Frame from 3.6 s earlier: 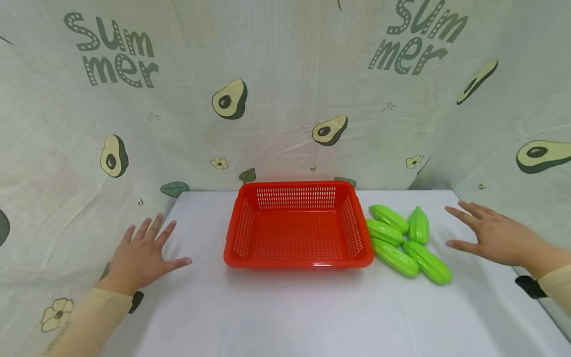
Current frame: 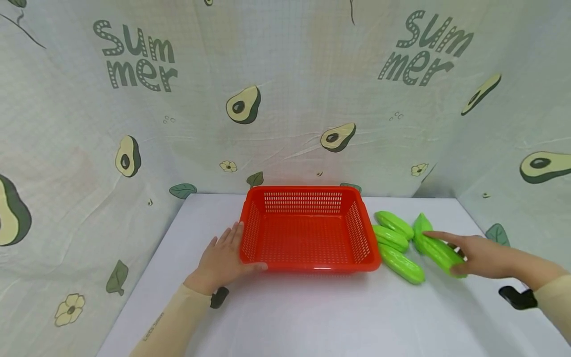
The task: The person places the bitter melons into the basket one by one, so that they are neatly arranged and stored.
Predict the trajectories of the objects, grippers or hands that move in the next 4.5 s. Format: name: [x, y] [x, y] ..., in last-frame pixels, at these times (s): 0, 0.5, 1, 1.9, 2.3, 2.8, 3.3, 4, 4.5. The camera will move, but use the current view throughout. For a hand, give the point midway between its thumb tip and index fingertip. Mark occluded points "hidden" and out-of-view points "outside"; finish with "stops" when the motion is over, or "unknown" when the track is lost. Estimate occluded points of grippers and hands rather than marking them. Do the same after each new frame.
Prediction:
green bitter melon: [442, 255] [341, 211] [289, 220] [272, 228] [268, 229] stops
right hand: [441, 256] [342, 211] [285, 219] [269, 228] [265, 229] [267, 229] [346, 211] [409, 256] [402, 266]

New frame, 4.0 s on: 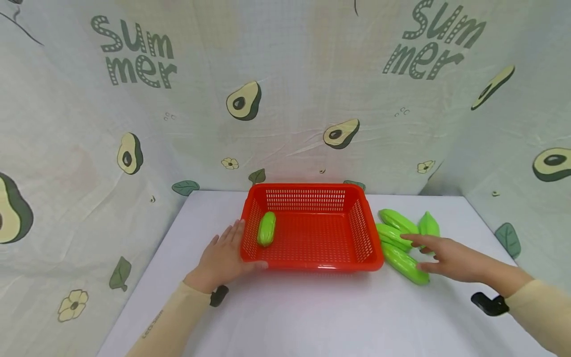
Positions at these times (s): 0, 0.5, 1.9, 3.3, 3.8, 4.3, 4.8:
green bitter melon: [406, 264] [404, 265] [411, 273] [370, 215] [325, 214] [299, 217] [287, 222]
right hand: [413, 258] [406, 267] [406, 272] [369, 212] [321, 209] [294, 214] [283, 219]

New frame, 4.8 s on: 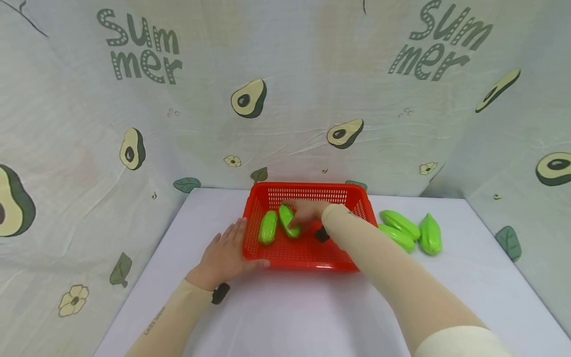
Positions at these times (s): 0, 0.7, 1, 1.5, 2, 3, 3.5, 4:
right hand: [285, 218] [282, 222] [282, 222] [282, 223] [282, 224] [402, 216] [431, 225] [431, 237]

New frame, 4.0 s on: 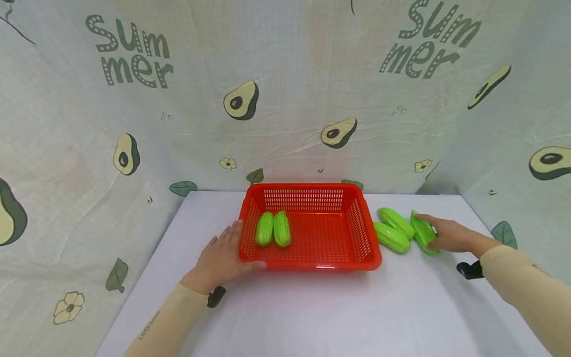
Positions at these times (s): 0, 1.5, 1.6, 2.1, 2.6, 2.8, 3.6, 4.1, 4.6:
green bitter melon: [425, 234] [432, 235] [432, 235] [440, 229] [432, 215] [422, 209] [345, 209] [319, 214] [305, 220]
right hand: [426, 235] [432, 236] [432, 236] [440, 230] [432, 217] [422, 210] [345, 209] [316, 214] [301, 221]

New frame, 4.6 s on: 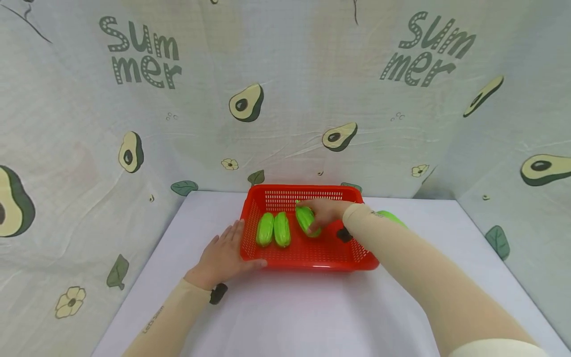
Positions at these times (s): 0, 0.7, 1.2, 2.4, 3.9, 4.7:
green bitter melon: [306, 220] [298, 228] stops
green bitter melon: [390, 240] [390, 240] [390, 240] [390, 240] [389, 242] [396, 250]
right hand: [302, 221] [293, 229] [293, 229] [352, 198] [387, 242] [395, 251]

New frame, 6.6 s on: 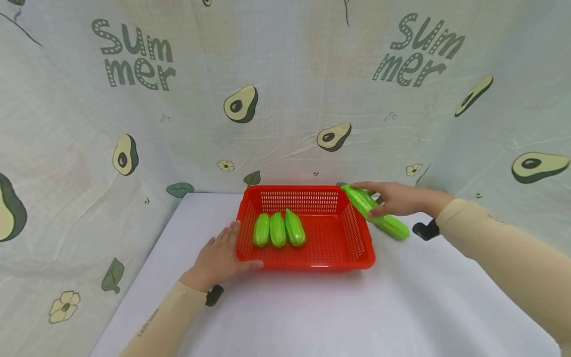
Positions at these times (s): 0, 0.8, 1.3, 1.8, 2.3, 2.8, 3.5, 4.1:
green bitter melon: [362, 203] [319, 216] [313, 225] stops
right hand: [363, 204] [316, 215] [309, 225] [306, 229] [306, 229] [306, 230] [309, 226] [379, 210]

